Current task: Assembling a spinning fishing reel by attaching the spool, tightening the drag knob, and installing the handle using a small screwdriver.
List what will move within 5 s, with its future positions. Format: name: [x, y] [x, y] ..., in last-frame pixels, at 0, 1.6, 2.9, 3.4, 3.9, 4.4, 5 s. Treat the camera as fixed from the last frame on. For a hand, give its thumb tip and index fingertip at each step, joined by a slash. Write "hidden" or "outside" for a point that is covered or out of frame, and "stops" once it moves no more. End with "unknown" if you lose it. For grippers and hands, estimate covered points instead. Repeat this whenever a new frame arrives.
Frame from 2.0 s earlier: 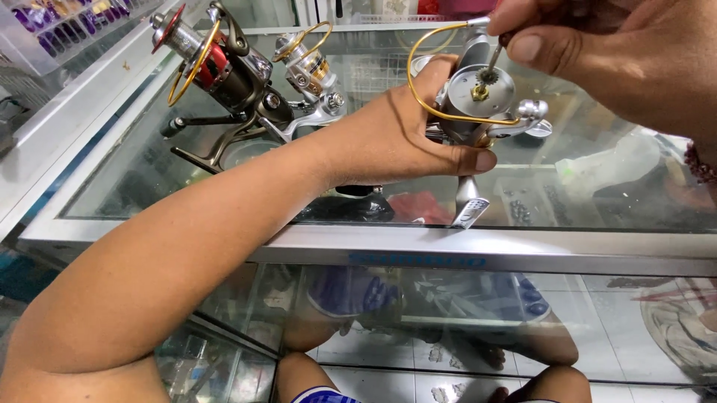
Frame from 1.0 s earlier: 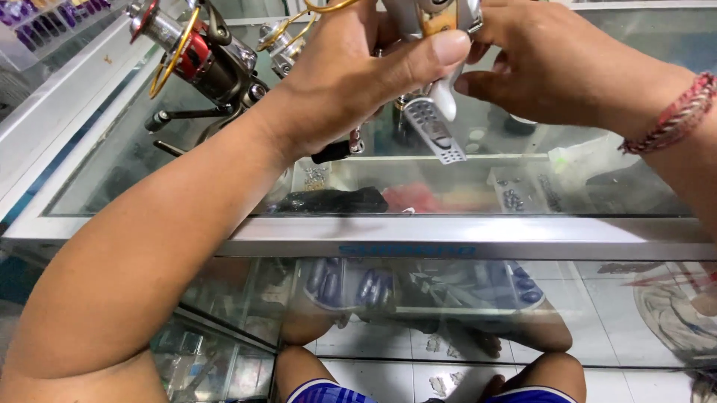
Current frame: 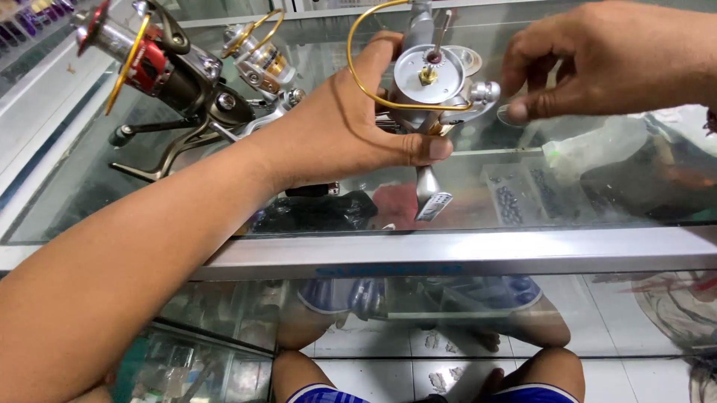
large silver spinning reel with gold bail: [426, 98] [452, 93] [453, 100] [449, 98] stops
silver spool with gold band: [466, 62] [511, 14] [506, 10] [500, 14] [490, 25] stops
left hand: [449, 157]/[425, 58] [477, 142]/[456, 65] [477, 156]/[483, 50] [475, 149]/[484, 47] [470, 151]/[478, 52] [467, 153]/[470, 60] [473, 151]/[475, 55]
right hand: [515, 119]/[516, 100] [580, 4]/[571, 17] [575, 4]/outside outside outside outside [505, 12]/outside

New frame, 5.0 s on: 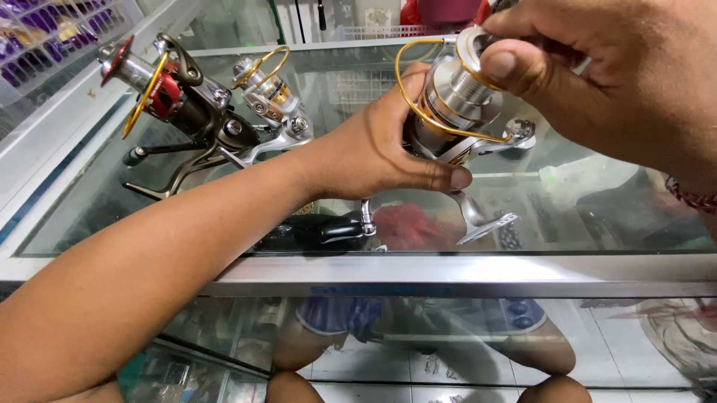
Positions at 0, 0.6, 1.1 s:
large silver spinning reel with gold bail: [441, 132] [440, 133] [428, 126]
silver spool with gold band: [470, 81] [460, 86] [445, 75]
left hand: [466, 181]/[468, 92] [465, 180]/[465, 98] [454, 168]/[433, 47]
right hand: [492, 58]/[490, 38] [546, 12]/[523, 53] [543, 125]/[514, 105]

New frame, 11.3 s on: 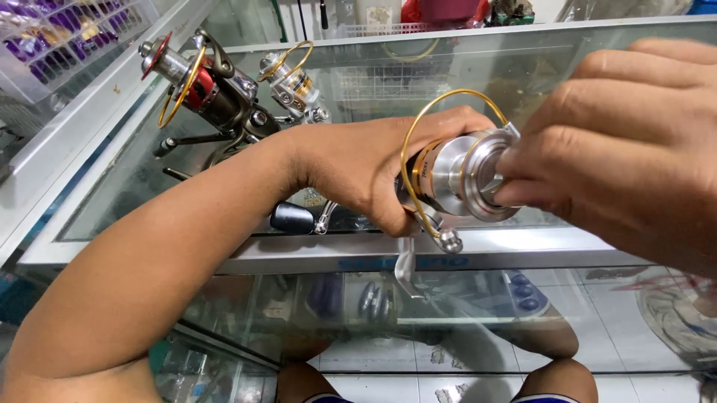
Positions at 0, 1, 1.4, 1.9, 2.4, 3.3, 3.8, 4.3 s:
large silver spinning reel with gold bail: [426, 185] [662, 137] [628, 219] [600, 187] [625, 178] [614, 177] [665, 199] [625, 194]
silver spool with gold band: [465, 175] outside outside [666, 141] outside outside outside outside
round silver drag knob: [494, 175] [666, 140] outside outside outside hidden hidden hidden
left hand: [406, 225]/[492, 158] [512, 364]/[513, 255] [454, 240]/[441, 169] [532, 373]/[525, 322] [418, 265]/[389, 258] [431, 296]/[407, 278] [442, 286]/[419, 270] [410, 237]/[388, 234]
right hand: [499, 196]/[504, 164] outside/[714, 318] [714, 380]/outside [657, 328]/[710, 363] outside [716, 353]/[708, 378] outside outside

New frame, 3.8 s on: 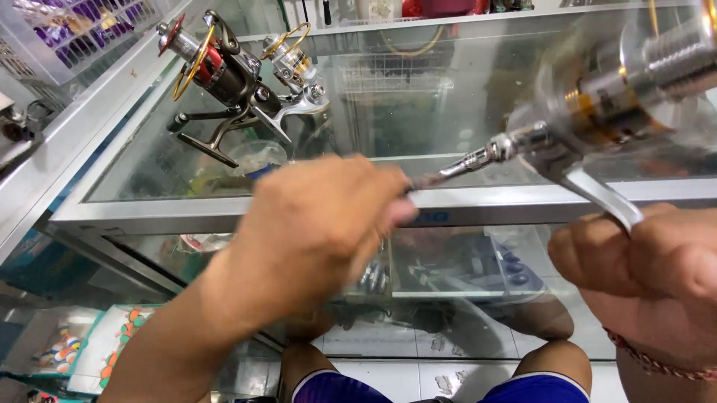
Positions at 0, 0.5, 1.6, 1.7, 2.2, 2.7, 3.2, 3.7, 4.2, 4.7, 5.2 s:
large silver spinning reel with gold bail: [583, 118] [544, 116] [449, 181] hidden [449, 224] [436, 221] [476, 126] [468, 99] [448, 44] [314, 26] [306, 26]
silver spool with gold band: [667, 62] [633, 64] hidden hidden hidden hidden hidden [534, 57] hidden hidden hidden
round silver drag knob: hidden hidden [455, 115] [414, 105] [429, 139] [449, 151] [574, 30] hidden hidden hidden hidden
left hand: [412, 206]/[395, 197] [390, 176]/[372, 174] [483, 224]/[469, 154] [460, 215]/[462, 156] [463, 249]/[473, 218] [466, 261]/[484, 192] [497, 174]/[504, 81] [393, 134]/[396, 126] [389, 224]/[373, 189] [379, 222]/[366, 188] [375, 215]/[363, 184]
right hand: [676, 263]/[684, 283] [642, 266]/[658, 294] [538, 357]/[504, 300] [544, 281]/[520, 237] [486, 254]/[480, 220] [497, 264]/[501, 237] [541, 286]/[511, 269] [526, 195]/[516, 184] [474, 81]/[470, 75] [360, 56]/[354, 58] [345, 49]/[337, 50]

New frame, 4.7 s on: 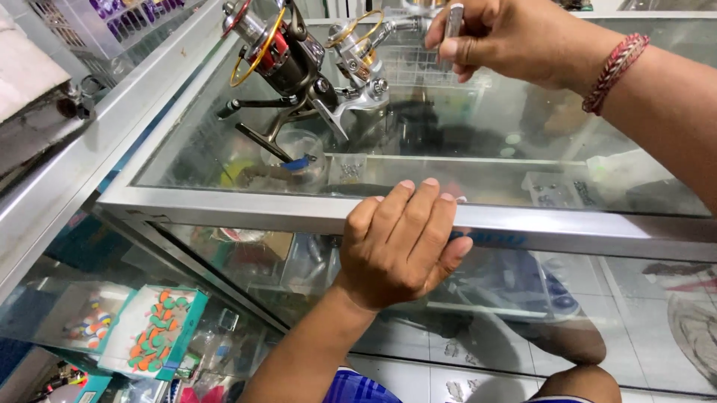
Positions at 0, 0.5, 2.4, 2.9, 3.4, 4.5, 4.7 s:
large silver spinning reel with gold bail: [431, 13] [403, 15] [393, 21] stops
small silver spinning reel with gold bail: hidden hidden hidden hidden [715, 68] [567, 90] [571, 87]
left hand: [466, 244]/[446, 202] [462, 236]/[443, 196] [464, 230]/[445, 197] [468, 235]/[449, 197] [612, 124]/[628, 31] [580, 148]/[586, 50] [589, 147]/[594, 36]
right hand: [439, 50]/[431, 51] [414, 40]/[406, 41] outside unknown

